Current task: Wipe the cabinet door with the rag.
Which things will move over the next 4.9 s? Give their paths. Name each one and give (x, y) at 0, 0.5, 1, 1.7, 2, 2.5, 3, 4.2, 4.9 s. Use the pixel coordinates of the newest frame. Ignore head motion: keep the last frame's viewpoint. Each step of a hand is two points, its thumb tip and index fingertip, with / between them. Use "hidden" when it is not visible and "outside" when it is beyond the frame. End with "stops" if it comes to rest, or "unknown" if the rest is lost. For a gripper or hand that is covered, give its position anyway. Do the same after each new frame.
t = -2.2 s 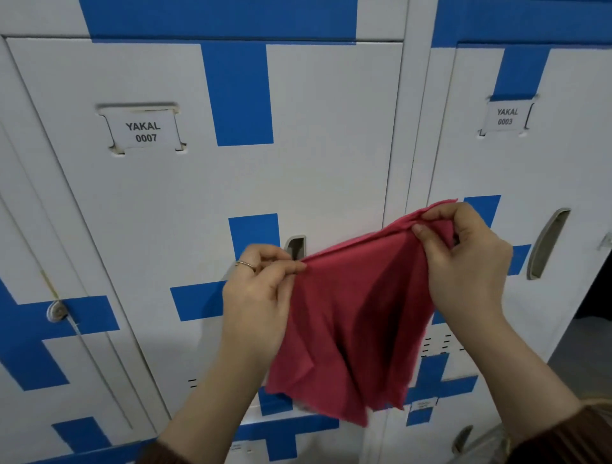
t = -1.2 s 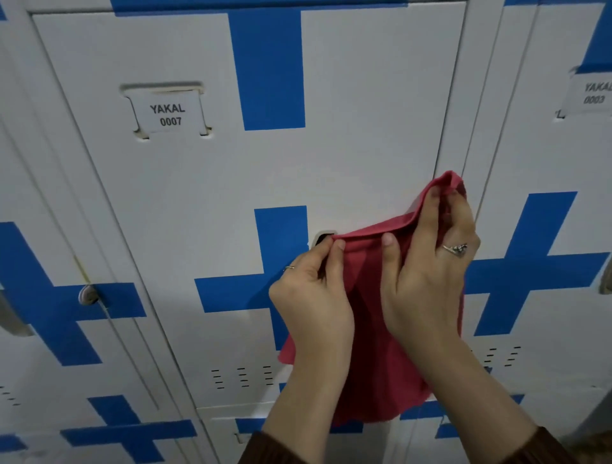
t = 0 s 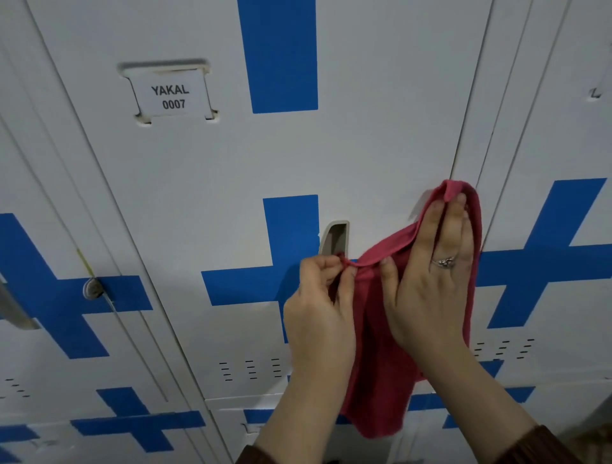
pink-red rag: (392, 311) (394, 324) (393, 326) (395, 327) (393, 326) (394, 327) (402, 326) (395, 327) (387, 301)
left hand: (354, 262)/(350, 263) (353, 293)/(343, 300) (344, 308)/(340, 291) (353, 309)/(343, 297) (349, 297)/(341, 300) (344, 300)/(339, 301) (356, 318)/(350, 315) (344, 300)/(339, 303) (142, 203)/(93, 159)
right hand: (389, 246)/(444, 197) (382, 265)/(428, 218) (384, 265)/(428, 216) (384, 262)/(430, 218) (383, 262)/(428, 216) (385, 259)/(427, 217) (389, 266)/(428, 219) (386, 262)/(426, 218) (342, 243)/(374, 185)

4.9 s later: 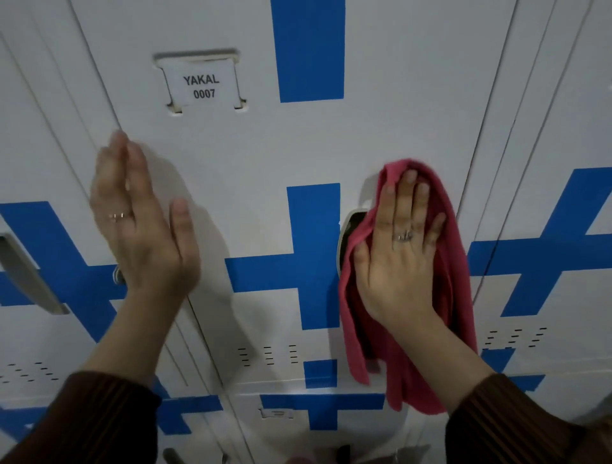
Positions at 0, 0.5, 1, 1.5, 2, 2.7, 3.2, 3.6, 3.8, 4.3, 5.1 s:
pink-red rag: (405, 287) (387, 276) (372, 266) (355, 233) (273, 274) (320, 298) (379, 360) (304, 365) (287, 388) (315, 391) (378, 315)
left hand: (170, 191)/(124, 148) (171, 181)/(119, 129) (172, 178)/(117, 125) (168, 180)/(114, 124) (166, 183)/(116, 127) stops
right hand: (361, 232)/(395, 173) (360, 207)/(393, 148) (333, 191)/(367, 120) (320, 132)/(391, 66) (203, 234)/(264, 144) (274, 253)/(331, 165) (321, 319)/(384, 257) (231, 347)/(269, 277) (245, 383)/(258, 311) (256, 374)/(274, 309) (344, 239)/(380, 186)

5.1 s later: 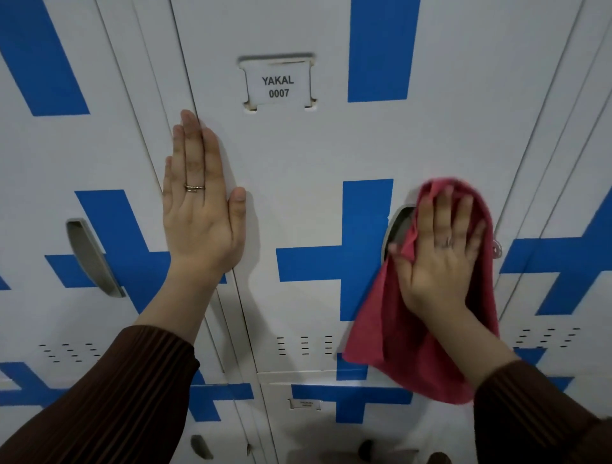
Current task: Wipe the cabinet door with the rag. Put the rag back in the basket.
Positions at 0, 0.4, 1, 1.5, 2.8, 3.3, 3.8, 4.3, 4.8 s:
pink-red rag: (426, 306) (408, 304) (406, 382) (380, 391) (433, 205) (400, 209) (417, 299) (485, 310) outside
left hand: (230, 175)/(191, 123) (229, 177)/(191, 123) (230, 176)/(191, 122) (231, 177)/(191, 124) (231, 177)/(193, 122) (232, 178)/(195, 124) (396, 225)/(369, 151) (475, 260)/(485, 255) (599, 320)/outside
right hand: (391, 234)/(429, 183) (375, 243)/(413, 193) (378, 336)/(405, 294) (330, 350)/(346, 343) (378, 116)/(453, 46) (360, 133)/(394, 49) (431, 183)/(393, 201) (512, 234)/(481, 260) outside

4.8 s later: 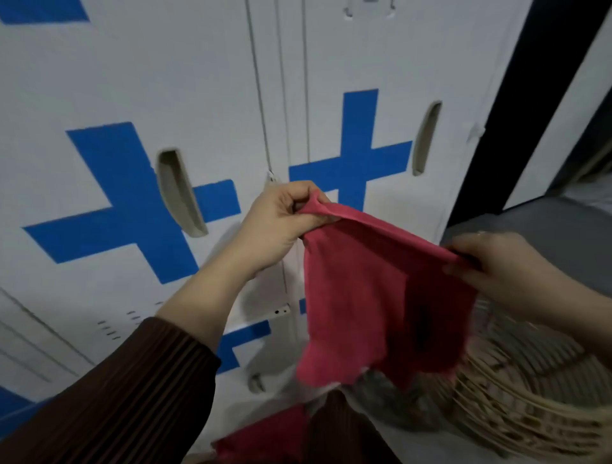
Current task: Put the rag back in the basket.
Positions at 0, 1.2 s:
pink-red rag: (381, 292) (503, 389)
left hand: (333, 216)/(330, 217) (421, 349)/(431, 347)
right hand: (447, 275)/(439, 268) (544, 397)/(546, 400)

